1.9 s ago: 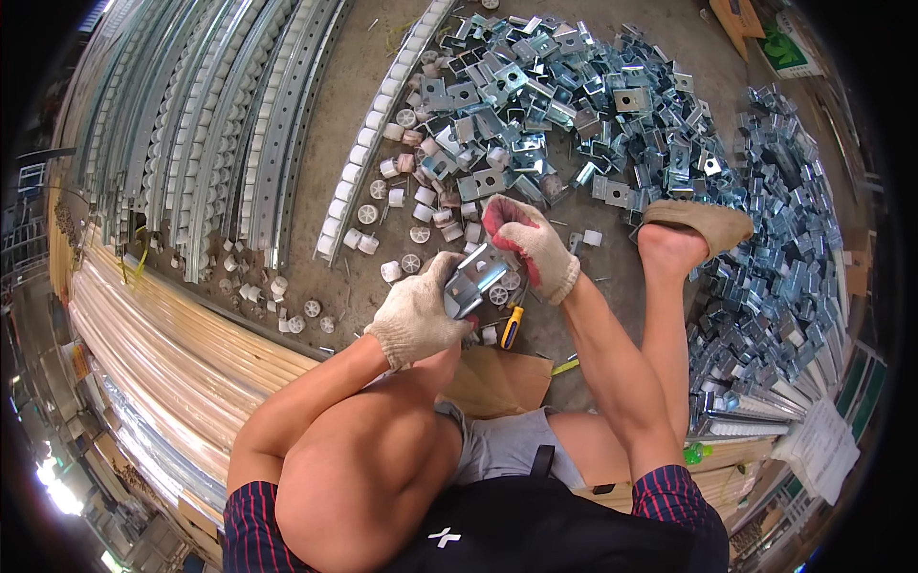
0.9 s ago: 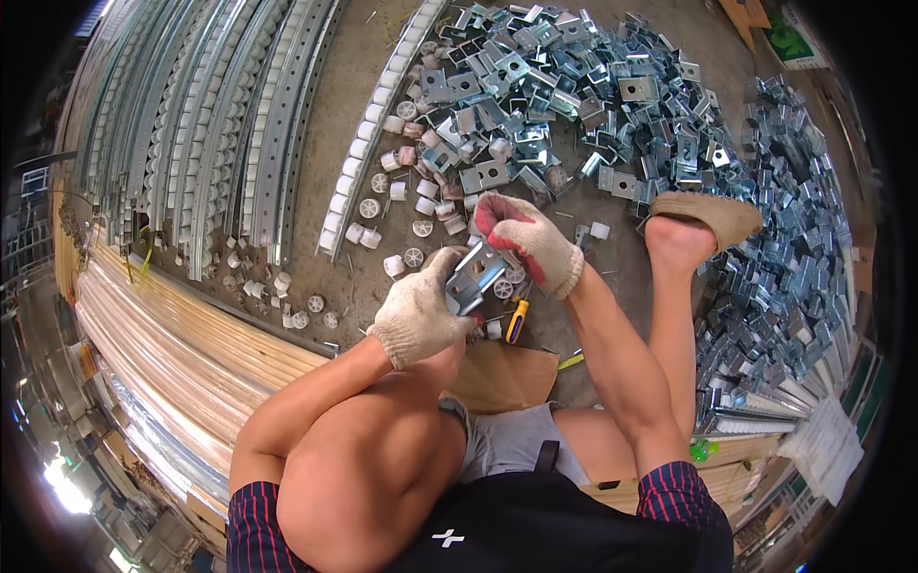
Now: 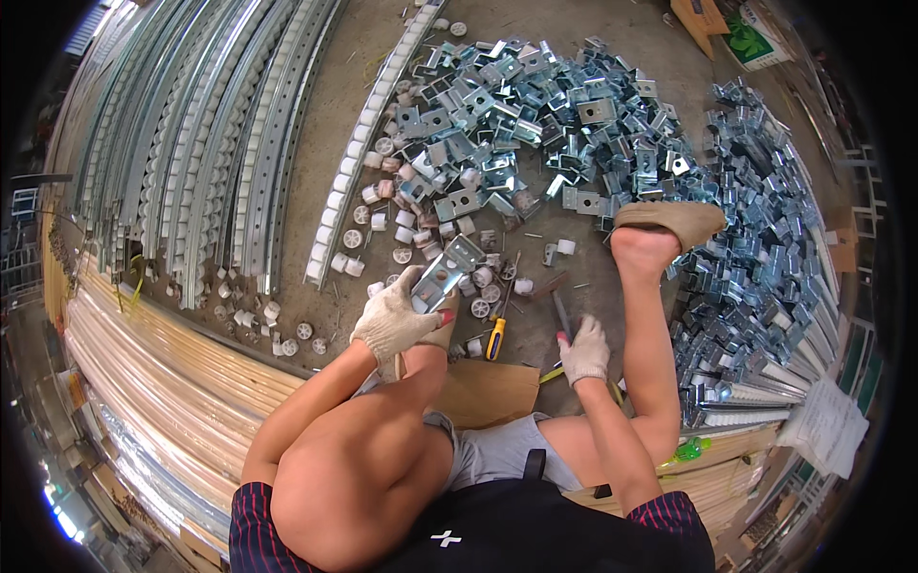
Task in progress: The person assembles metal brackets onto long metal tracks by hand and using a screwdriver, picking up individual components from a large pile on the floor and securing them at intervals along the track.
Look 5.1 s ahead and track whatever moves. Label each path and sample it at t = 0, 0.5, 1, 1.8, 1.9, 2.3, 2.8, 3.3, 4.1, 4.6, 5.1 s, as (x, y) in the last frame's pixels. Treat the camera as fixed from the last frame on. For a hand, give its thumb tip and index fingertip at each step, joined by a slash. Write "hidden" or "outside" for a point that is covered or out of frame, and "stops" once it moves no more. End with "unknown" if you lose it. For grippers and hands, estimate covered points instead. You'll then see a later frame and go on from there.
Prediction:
metal roller track with white wheels: (376, 375) (374, 376) (379, 377) (377, 376) (376, 376) (379, 376) (377, 346) (410, 317) (764, 252) (824, 298) hidden
shiny metal bracket: (448, 272) (448, 276) (444, 284) (441, 278) (435, 285) (437, 286) (432, 283) (507, 322) (641, 393) hidden hidden
hammer with grey metal handle: (562, 314) (553, 251) (537, 262) (556, 248) (502, 294) (528, 266) (558, 279) (553, 288) (545, 302) stops
left hand: (449, 318)/(427, 279) (448, 325)/(428, 281) (445, 330)/(426, 284) (449, 312)/(419, 266) (446, 317)/(414, 271) (448, 321)/(414, 278) (397, 360)/(376, 334) (407, 350)/(373, 335) (426, 258)/(427, 233) (371, 256)/(364, 245) (322, 229)/(290, 217)
right hand: (563, 338)/(579, 321) (583, 277)/(566, 288) (564, 304)/(551, 276) (561, 302)/(551, 272) (547, 312)/(535, 286) (548, 312)/(539, 286) (560, 313)/(569, 285) (490, 330)/(483, 267) (692, 331)/(702, 314) (838, 311)/(820, 310) (719, 290)/(723, 281)

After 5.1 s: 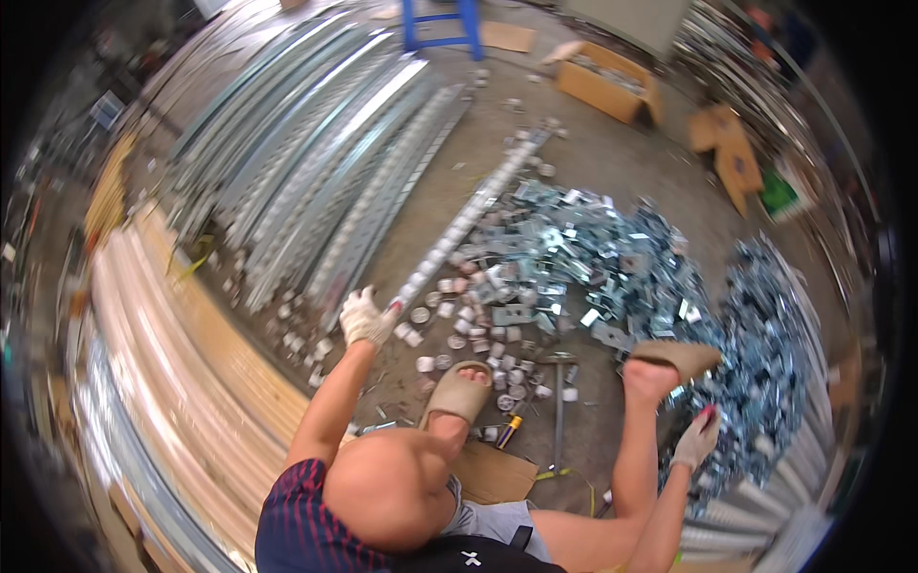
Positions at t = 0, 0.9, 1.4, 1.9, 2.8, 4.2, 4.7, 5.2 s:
metal roller track with white wheels: (387, 201) (365, 199) (495, 235) (488, 349) (447, 385) (427, 429) stops
yellow and black screwdriver: (515, 423) (515, 423) (515, 423) (513, 423) (511, 423) (525, 393) (537, 401) (518, 391)
left hand: (387, 305)/(363, 286) (354, 271)/(352, 283) (360, 376)/(335, 348) (296, 456)/(280, 435) (476, 358)/(456, 328) (488, 385)/(478, 368) (498, 388)/(495, 348) (497, 390)/(508, 354)
right hand: (707, 411)/(711, 404) (651, 388)/(658, 378) (572, 350)/(571, 335) (485, 301)/(479, 311) (502, 428)/(525, 418) (529, 414)/(531, 406) (544, 419)/(546, 404) (528, 410)/(531, 402)

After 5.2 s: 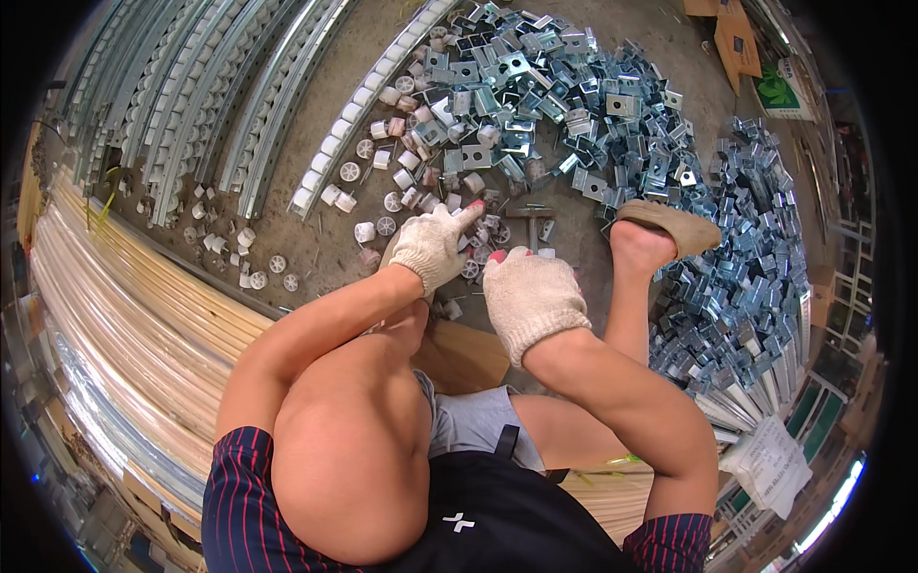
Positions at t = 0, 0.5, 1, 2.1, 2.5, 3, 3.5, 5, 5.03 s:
yellow and black screwdriver: (496, 259) (477, 289) (474, 291) (503, 287) (502, 282) (482, 235) (491, 221) (492, 286) (492, 286)
left hand: (465, 252)/(477, 206) (449, 242)/(454, 204) (444, 234)/(447, 197) (450, 267)/(437, 236) (440, 277)/(434, 235) (446, 278)/(438, 236) (446, 275)/(439, 232) (452, 252)/(436, 249) (453, 251)/(437, 249)
right hand: (510, 284)/(511, 272) (471, 312)/(488, 278) (466, 300)/(482, 273) (504, 299)/(502, 270) (505, 300)/(503, 276) (462, 243)/(462, 238) (479, 232)/(480, 218) (520, 161)/(515, 141) (518, 162)/(513, 142)

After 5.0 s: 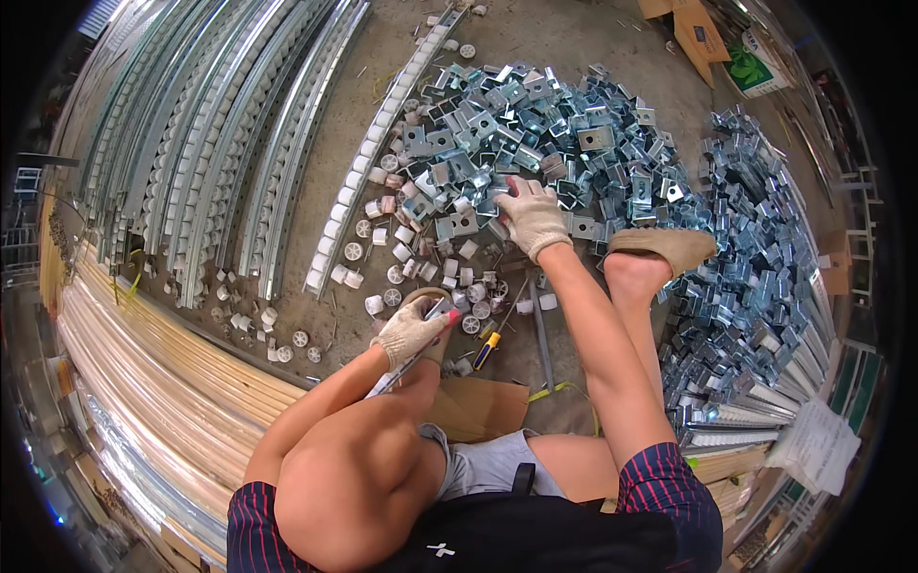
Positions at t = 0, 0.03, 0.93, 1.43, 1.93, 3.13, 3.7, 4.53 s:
metal roller track with white wheels: (390, 378) (388, 379) (377, 386) (378, 386) (377, 387) (382, 387) (383, 384) (328, 373)
shiny metal bracket: (505, 188) (506, 188) (513, 293) (488, 292) (464, 306) (453, 310) (436, 313) (426, 274)
left hand: (455, 314)/(443, 312) (456, 314)/(444, 312) (455, 332)/(444, 299) (454, 332)/(446, 288) (456, 347)/(441, 305) (453, 347)/(448, 299) (458, 347)/(436, 293) (215, 390)/(227, 392)
right hand: (509, 218)/(502, 199) (508, 218)/(500, 200) (502, 301)/(511, 286) (505, 290)/(499, 274) (477, 265)/(464, 277) (457, 278)/(454, 286) (436, 294)/(433, 287) (430, 287)/(425, 276)

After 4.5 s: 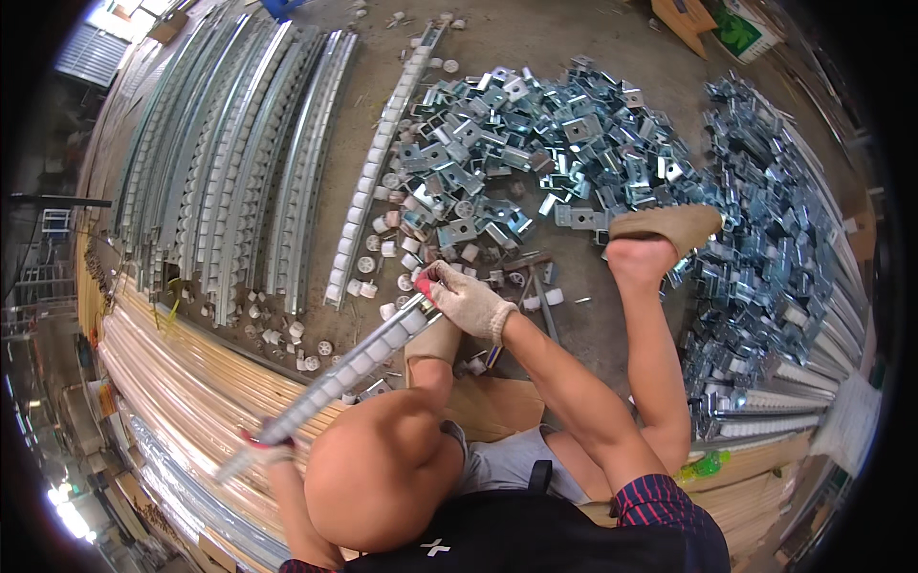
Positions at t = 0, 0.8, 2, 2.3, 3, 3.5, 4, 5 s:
metal roller track with white wheels: (341, 377) (312, 282) (363, 359) (363, 363) (360, 391) (355, 393) (374, 388) (385, 390)
shiny metal bracket: (425, 279) (373, 394) (373, 394) (373, 394) hidden hidden hidden hidden
shiny metal bracket: hidden hidden hidden hidden (526, 228) (489, 221) (492, 284) hidden
left hand: (243, 398)/(255, 401) (336, 289)/(316, 280) (379, 345)/(375, 335) (432, 301)/(411, 281) (449, 317)/(427, 302) (449, 316)/(427, 307) (454, 325)/(438, 299) (452, 328)/(434, 297)
right hand: (423, 289)/(420, 281) (567, 226)/(575, 211) (566, 219)/(581, 206) (523, 231)/(523, 229) (545, 217)/(550, 199) (501, 230)/(489, 194) (496, 281)/(499, 256) (505, 355)/(519, 341)

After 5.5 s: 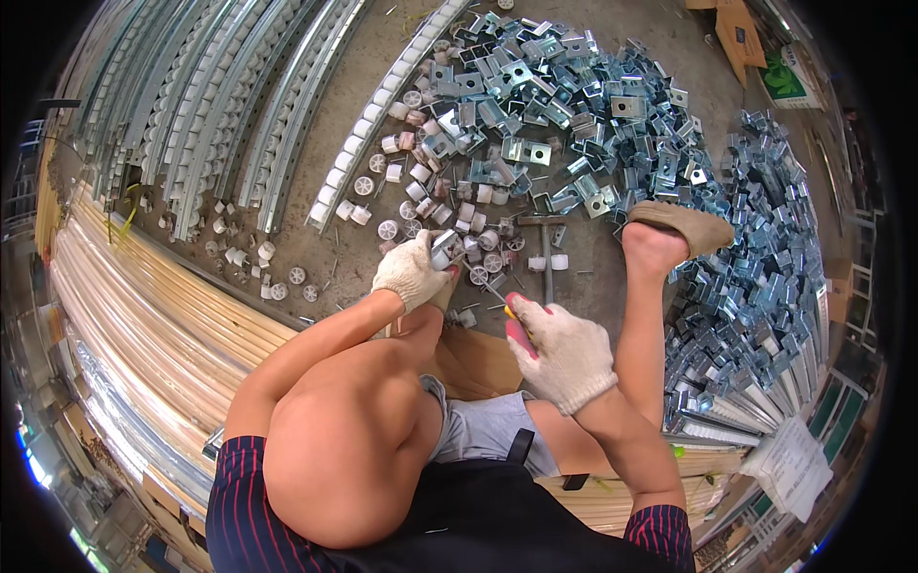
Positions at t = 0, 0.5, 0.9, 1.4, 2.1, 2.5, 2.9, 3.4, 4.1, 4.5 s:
metal roller track with white wheels: (382, 332) (384, 331) (378, 334) (377, 336) (441, 250) (450, 250) (445, 250) stops
yellow and black screwdriver: (509, 309) (499, 301) (492, 297) (470, 273) (467, 316) (491, 312) (468, 323) (507, 261) (520, 215) (525, 222)
right hand: (517, 331)/(516, 301) (505, 329)/(505, 300) (500, 321)/(504, 301) (491, 300)/(491, 287) (457, 327)/(472, 290) (479, 329)/(491, 292) (453, 315)/(453, 294) (515, 274)/(493, 261) (522, 217)/(525, 205) (526, 223)/(529, 211)

